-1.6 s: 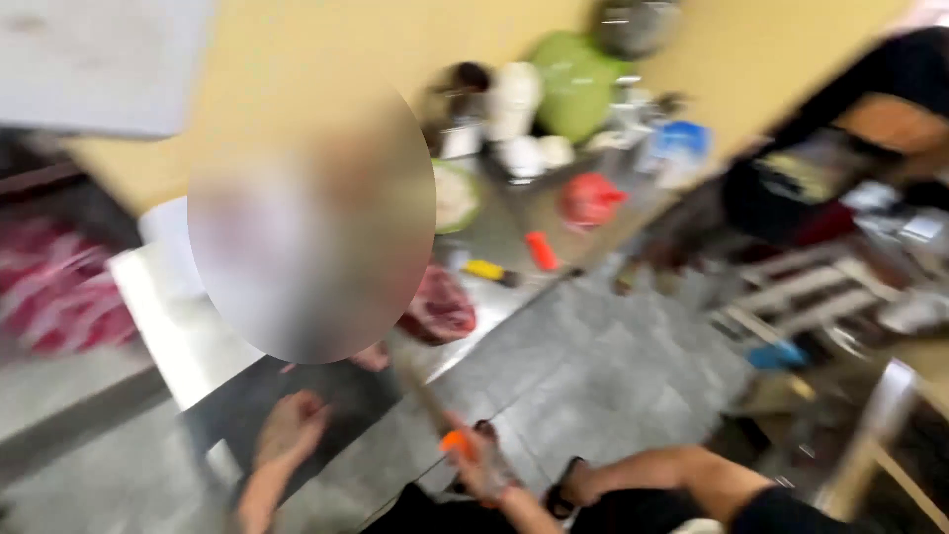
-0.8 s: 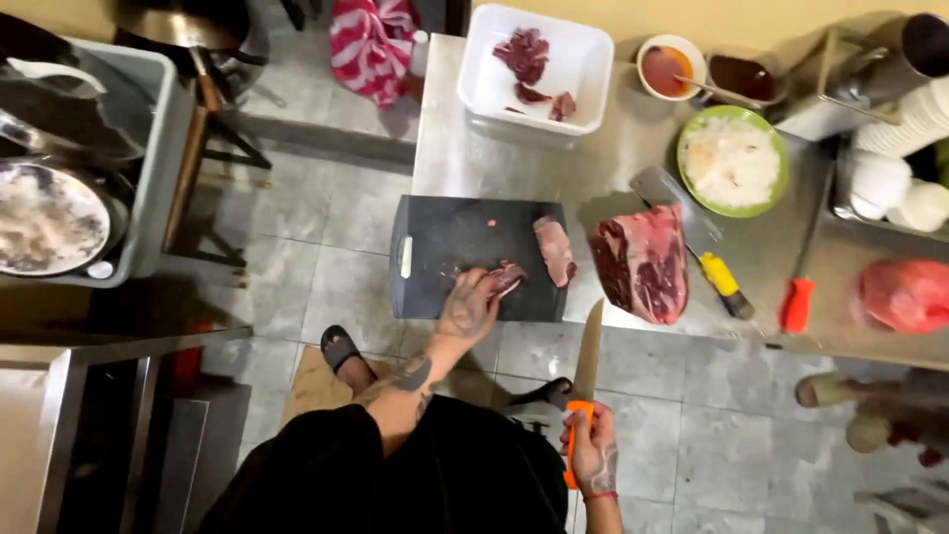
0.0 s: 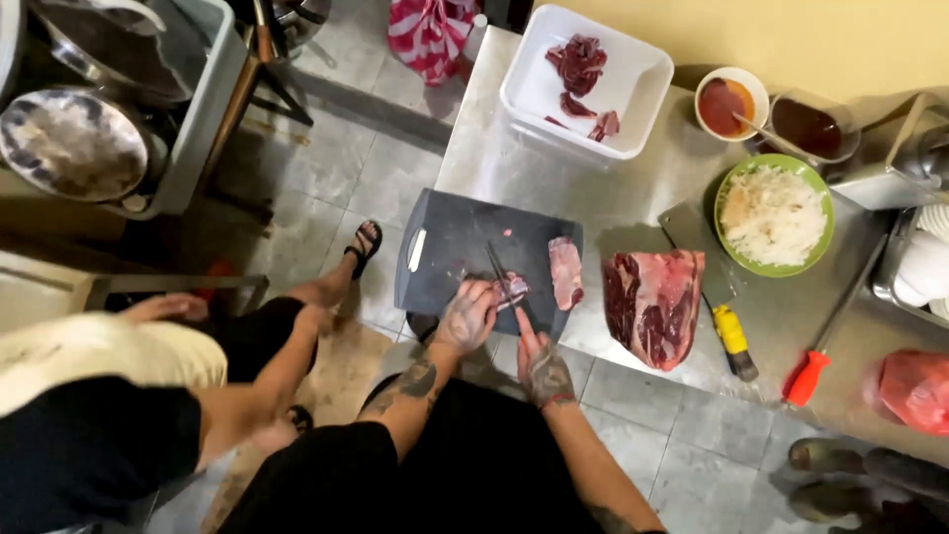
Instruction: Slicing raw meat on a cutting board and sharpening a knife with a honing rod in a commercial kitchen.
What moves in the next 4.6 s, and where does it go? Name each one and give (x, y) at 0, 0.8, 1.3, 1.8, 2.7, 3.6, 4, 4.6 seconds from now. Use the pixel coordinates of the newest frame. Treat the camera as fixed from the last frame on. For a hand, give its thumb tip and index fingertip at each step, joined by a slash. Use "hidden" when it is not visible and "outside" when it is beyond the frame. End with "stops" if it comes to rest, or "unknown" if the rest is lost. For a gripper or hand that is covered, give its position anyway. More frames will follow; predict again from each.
orange-handled knife: (509, 292) (511, 294) (503, 281) (507, 298) (523, 321) (533, 322) (534, 316) (506, 312)
small piece of red meat: (507, 289) (505, 289) (500, 289) (502, 294) (493, 297) (481, 268) (481, 279) (480, 285)
left hand: (492, 312)/(495, 306) (500, 303)/(499, 297) (499, 302)/(499, 295) (498, 303)/(498, 296) (487, 288)/(484, 285) (480, 269)/(471, 269) (485, 283)/(474, 288) (481, 285)/(475, 292)
right hand: (521, 348)/(519, 312) (526, 343)/(516, 311) (516, 334)/(509, 298) (526, 349)/(511, 313) (544, 378)/(527, 344) (534, 365)/(526, 332) (540, 366)/(540, 327) (528, 361)/(514, 323)

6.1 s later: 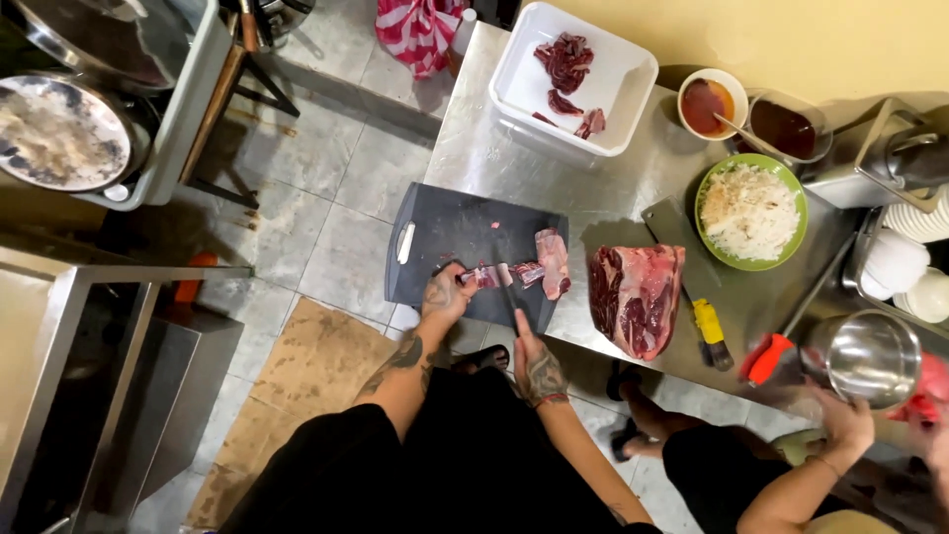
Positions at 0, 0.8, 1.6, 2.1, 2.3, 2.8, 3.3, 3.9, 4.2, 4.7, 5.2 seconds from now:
orange-handled knife: (513, 304) (515, 342) (487, 310) (489, 318) (491, 328) (487, 319) (482, 308) (488, 325) (491, 323) (500, 324) (486, 306)
small piece of red meat: (480, 276) (474, 260) (462, 283) (464, 285) (464, 286) (455, 287) (450, 290) (459, 289) (466, 289) stops
left hand: (473, 282)/(466, 280) (487, 262)/(483, 258) (437, 320)/(466, 297) (455, 287)/(461, 290) (457, 288)/(461, 290) (445, 288)/(461, 288) (439, 294)/(458, 291) (450, 291)/(461, 293) (464, 298)/(469, 296) (475, 298)/(480, 296) (460, 290)/(472, 290)
right hand: (519, 343)/(520, 310) (510, 356)/(525, 329) (498, 341)/(501, 318) (499, 336)/(498, 318) (500, 348)/(498, 329) (501, 343)/(496, 323) (495, 328)/(490, 313) (499, 348)/(494, 336) (503, 348)/(501, 327) (520, 351)/(514, 353) (503, 334)/(502, 333)

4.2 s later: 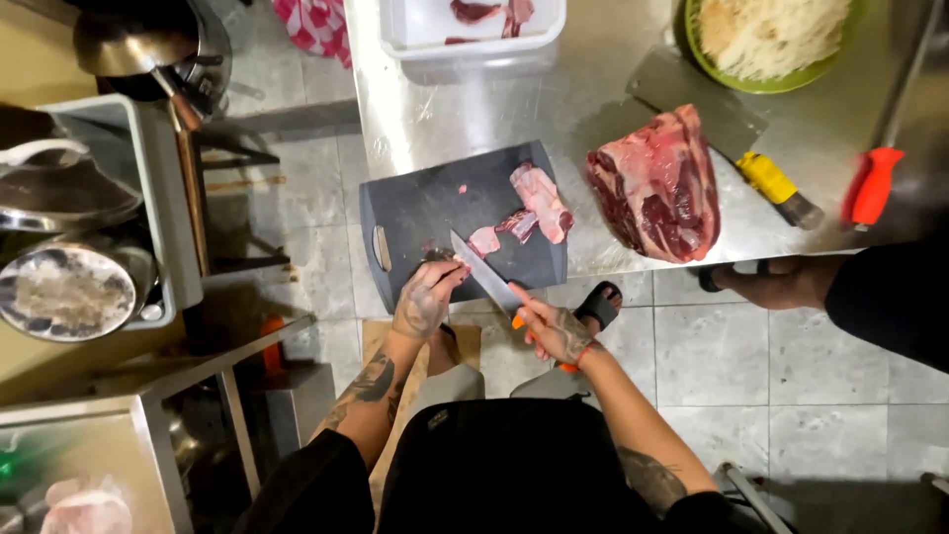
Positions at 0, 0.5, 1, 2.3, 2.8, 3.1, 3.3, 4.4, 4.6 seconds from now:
orange-handled knife: (500, 292) (513, 288) (490, 275) (486, 285) (480, 273) (472, 272) (489, 292) (474, 277) (491, 296)
right hand: (520, 315)/(515, 290) (543, 310)/(544, 310) (518, 298)/(521, 295) (502, 314)/(513, 308) (493, 304)/(504, 299) (489, 305)/(500, 297) (504, 320)/(514, 313) (496, 302)/(508, 293) (509, 321)/(522, 309)

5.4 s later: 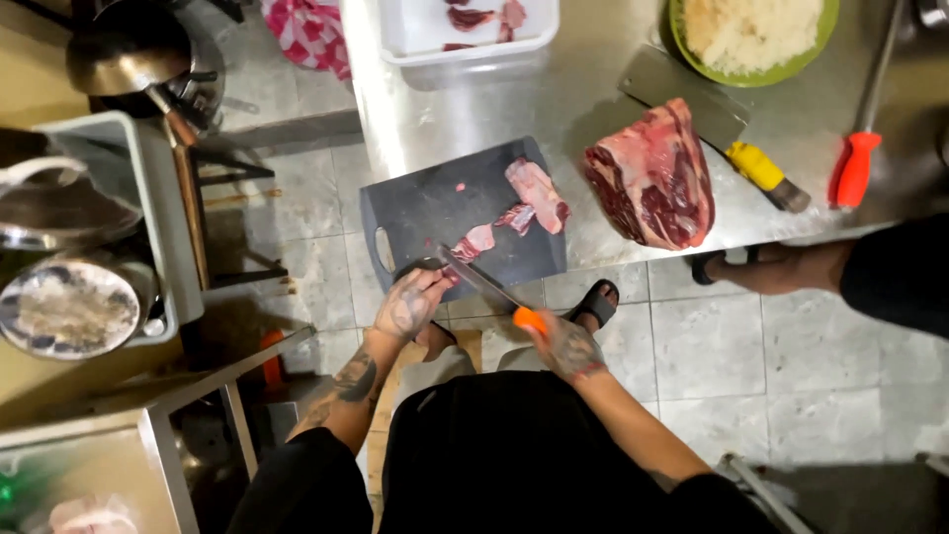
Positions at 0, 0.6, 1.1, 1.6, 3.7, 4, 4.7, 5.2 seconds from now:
orange-handled knife: (498, 295) (492, 282) (496, 269) (552, 252) (769, 437) (523, 323) (573, 272) (569, 279)
honing rod with red-orange handle: (872, 93) (872, 93) (872, 93) (872, 93) (778, 208) (582, 312) (511, 342) (489, 357)
small piece of red meat: (448, 273) (450, 269) (457, 261) (470, 221) (447, 252) stops
left hand: (442, 292)/(450, 281) (442, 303)/(446, 285) (449, 274)/(439, 275) (453, 223)/(452, 221) (701, 261)/(713, 268) (496, 386)/(508, 400) (454, 418)/(472, 428) (445, 427)/(441, 447)
right hand: (524, 328)/(534, 315) (512, 314)/(530, 308) (515, 298)/(532, 295) (559, 298)/(571, 290) (772, 456)/(748, 465) (574, 341)/(618, 322) (607, 298)/(624, 274) (590, 293)/(605, 280)

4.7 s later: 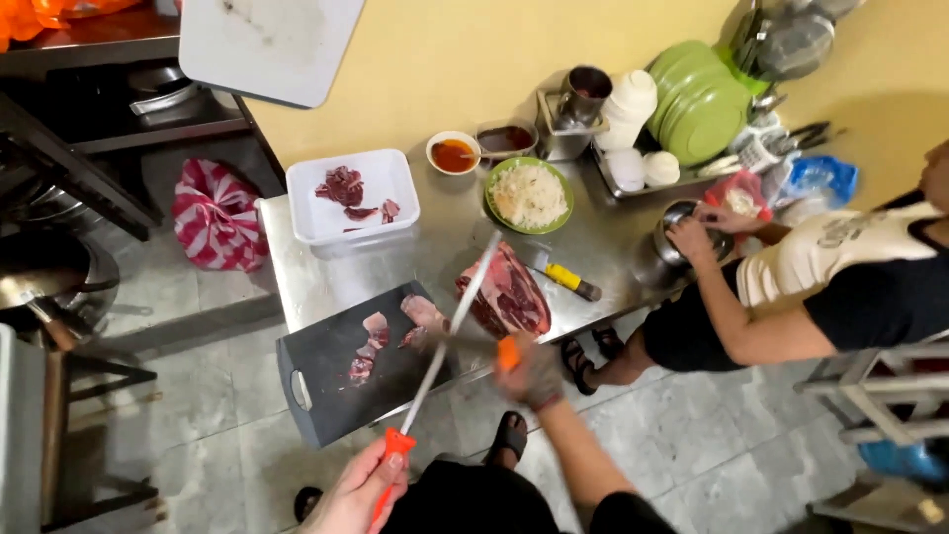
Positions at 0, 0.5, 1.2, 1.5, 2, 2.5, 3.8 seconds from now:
orange-handled knife: (472, 346) (469, 347) (517, 330) (470, 365) (493, 355) (468, 393) (463, 405)
honing rod with red-orange handle: (433, 368) (418, 364) (384, 352) (359, 358) (418, 368) (427, 365) (441, 379)
left hand: (399, 452)/(416, 465) (394, 438)/(393, 469) (347, 441)/(368, 428) (308, 424)/(325, 428) (339, 451)/(329, 460) (354, 442)/(335, 445) (365, 451)/(375, 432)
right hand: (500, 358)/(507, 339) (485, 352)/(494, 342) (521, 332)/(536, 360) (493, 364)/(495, 399) (491, 343)/(511, 353) (483, 329)/(473, 307) (507, 402)/(500, 406)

